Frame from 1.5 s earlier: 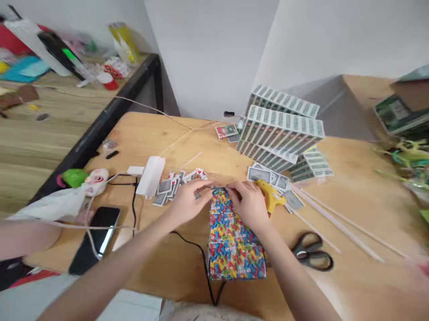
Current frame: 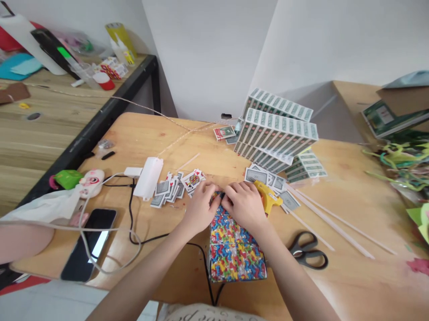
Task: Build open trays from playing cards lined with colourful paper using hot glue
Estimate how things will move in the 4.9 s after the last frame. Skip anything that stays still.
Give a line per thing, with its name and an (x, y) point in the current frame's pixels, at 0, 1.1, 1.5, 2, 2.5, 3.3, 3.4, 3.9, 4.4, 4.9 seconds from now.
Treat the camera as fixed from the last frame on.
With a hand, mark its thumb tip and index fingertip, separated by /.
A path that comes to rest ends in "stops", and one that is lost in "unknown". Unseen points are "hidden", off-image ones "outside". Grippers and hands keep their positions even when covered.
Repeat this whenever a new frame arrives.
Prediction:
playing-card tray covered in colourful paper: (237, 238) (233, 214) (219, 204) (236, 223) (237, 225) (234, 218) stops
yellow hot glue gun: (267, 195) hidden hidden (264, 196) (287, 190) (265, 179) (257, 174) (236, 165) (228, 169) (231, 171)
left hand: (218, 196)/(222, 193) (230, 238)/(199, 192) (218, 220)/(195, 190) (213, 187)/(217, 185) (216, 183)/(216, 191) (227, 204)/(207, 175) (228, 209)/(210, 181) (230, 209)/(213, 181) (230, 208)/(217, 182) (230, 208)/(210, 180)
right hand: (227, 195)/(227, 197) (276, 209)/(263, 183) (270, 198)/(267, 187) (255, 199)/(272, 201) (276, 195)/(303, 197) (259, 188)/(283, 169) (255, 184)/(271, 160) (246, 175)/(244, 148) (243, 176)/(234, 155) (247, 180)/(241, 155)

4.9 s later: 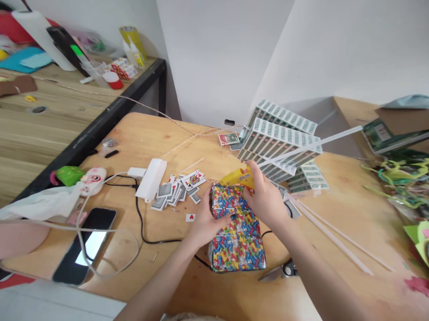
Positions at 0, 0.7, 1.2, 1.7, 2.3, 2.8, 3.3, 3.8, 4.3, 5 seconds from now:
yellow hot glue gun: (239, 178) (245, 178) (250, 178) (256, 177) (286, 200) (270, 200) stops
left hand: (232, 215)/(213, 185) (231, 215)/(213, 186) (231, 215)/(213, 186) (231, 215)/(212, 186) (226, 208)/(212, 182) (224, 199)/(219, 183) (223, 195)/(222, 185) (222, 194)/(223, 186) stops
right hand: (251, 188)/(246, 163) (256, 189)/(252, 164) (262, 189)/(257, 164) (271, 188)/(263, 164) (273, 207)/(304, 194) (258, 195)/(261, 182) (233, 190)/(229, 185) stops

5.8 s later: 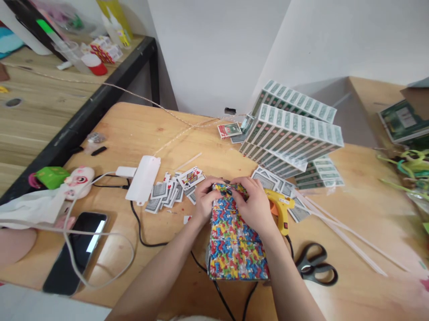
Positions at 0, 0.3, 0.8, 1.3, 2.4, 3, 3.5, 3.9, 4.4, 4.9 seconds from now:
right hand: (234, 190)/(230, 186) (234, 190)/(230, 186) (234, 190)/(229, 186) (231, 194)/(229, 187) (226, 200)/(222, 186) (226, 203)/(216, 189) (226, 201)/(215, 189) (222, 202)/(212, 194) (222, 200)/(212, 195) (232, 193)/(218, 187)

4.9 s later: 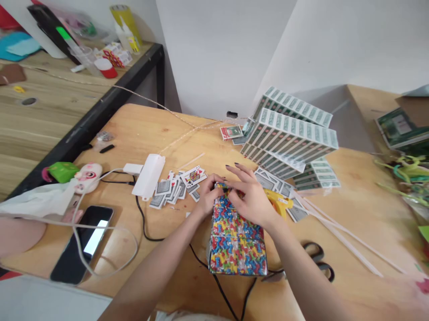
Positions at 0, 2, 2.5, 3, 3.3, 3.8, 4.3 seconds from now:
right hand: (233, 190)/(220, 185) (201, 185)/(196, 186) (214, 169)/(210, 173) (234, 191)/(218, 182) (226, 195)/(221, 187) (238, 191)/(223, 184) (255, 170)/(254, 181)

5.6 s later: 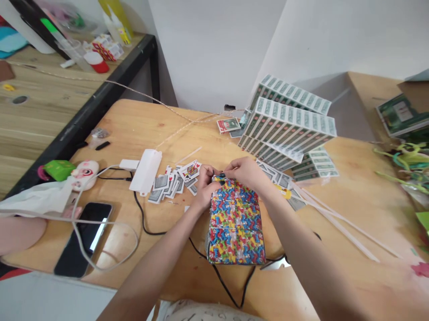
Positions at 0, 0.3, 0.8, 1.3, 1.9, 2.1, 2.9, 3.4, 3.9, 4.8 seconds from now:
yellow hot glue gun: (285, 193) (285, 193) (276, 191) (274, 172) (245, 170) (246, 171) (263, 172) (268, 171) (294, 185) (271, 193)
right hand: (225, 174)/(224, 177) (265, 164)/(263, 169) (266, 197)/(280, 199) (264, 185)/(285, 184) (251, 183)/(259, 180) (253, 183)/(260, 181) (265, 186)/(276, 184) (271, 185)/(281, 183) (283, 192)/(298, 198) (250, 181)/(246, 176)

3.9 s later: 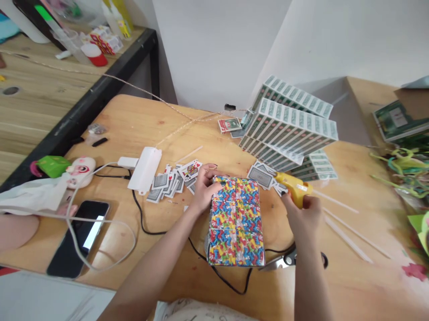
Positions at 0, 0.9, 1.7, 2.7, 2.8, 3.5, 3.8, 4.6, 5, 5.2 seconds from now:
yellow hot glue gun: (295, 186) (275, 194) stops
left hand: (223, 186)/(215, 168) (224, 183)/(208, 172) (224, 183)/(208, 176) stops
right hand: (283, 194)/(298, 200) (252, 182)/(248, 177) (243, 183)/(238, 174) (230, 187)/(220, 175) (231, 186)/(222, 173) (221, 188)/(213, 176) (224, 189)/(216, 176) (231, 187)/(222, 180) (232, 189)/(223, 181) (238, 186)/(230, 172)

